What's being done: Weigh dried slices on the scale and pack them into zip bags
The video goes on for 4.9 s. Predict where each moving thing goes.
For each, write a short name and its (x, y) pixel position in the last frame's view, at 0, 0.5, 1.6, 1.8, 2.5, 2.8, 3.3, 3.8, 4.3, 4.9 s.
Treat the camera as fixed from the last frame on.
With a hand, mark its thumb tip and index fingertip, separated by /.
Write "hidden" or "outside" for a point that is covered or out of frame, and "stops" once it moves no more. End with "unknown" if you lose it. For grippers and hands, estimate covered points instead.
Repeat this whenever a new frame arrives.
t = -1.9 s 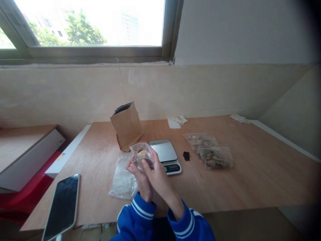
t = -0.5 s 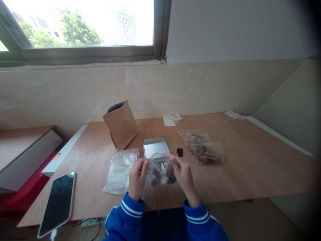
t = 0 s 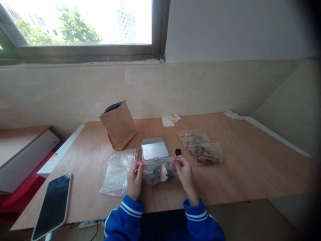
right hand: (173, 158)/(172, 162) (177, 161)/(172, 157) (177, 162)/(173, 163) (178, 162)/(173, 162) (174, 163)/(173, 162) (176, 163)/(172, 161) (175, 163)/(172, 162) (170, 164)/(168, 163) (171, 164)/(169, 163) (169, 165)/(165, 163)

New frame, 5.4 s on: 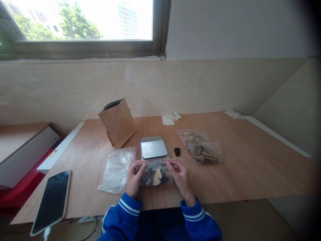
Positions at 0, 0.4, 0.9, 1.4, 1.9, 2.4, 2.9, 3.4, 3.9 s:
left hand: (146, 165)/(145, 163) (147, 166)/(146, 165) (150, 167)/(150, 167) (149, 167)/(149, 167) (149, 166)/(148, 166) (151, 168)/(151, 167) (150, 168)/(150, 168) (150, 167)/(150, 167) (152, 169)/(152, 165)
right hand: (168, 163)/(165, 163) (168, 163)/(166, 164) (164, 166)/(163, 164) (164, 166)/(162, 165) (165, 166)/(163, 165) (163, 166)/(162, 163) (160, 167)/(159, 167) (160, 167)/(159, 166) (162, 167)/(160, 165)

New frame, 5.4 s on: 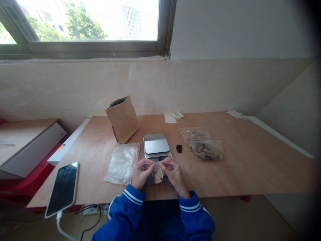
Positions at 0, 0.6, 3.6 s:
clear zip bag of dried slices: (157, 173) (156, 173) (213, 157)
left hand: (155, 165)/(154, 165) (156, 165)/(154, 164) (127, 138)/(117, 131)
right hand: (160, 164)/(159, 166) (158, 165)/(156, 165) (201, 152)/(203, 145)

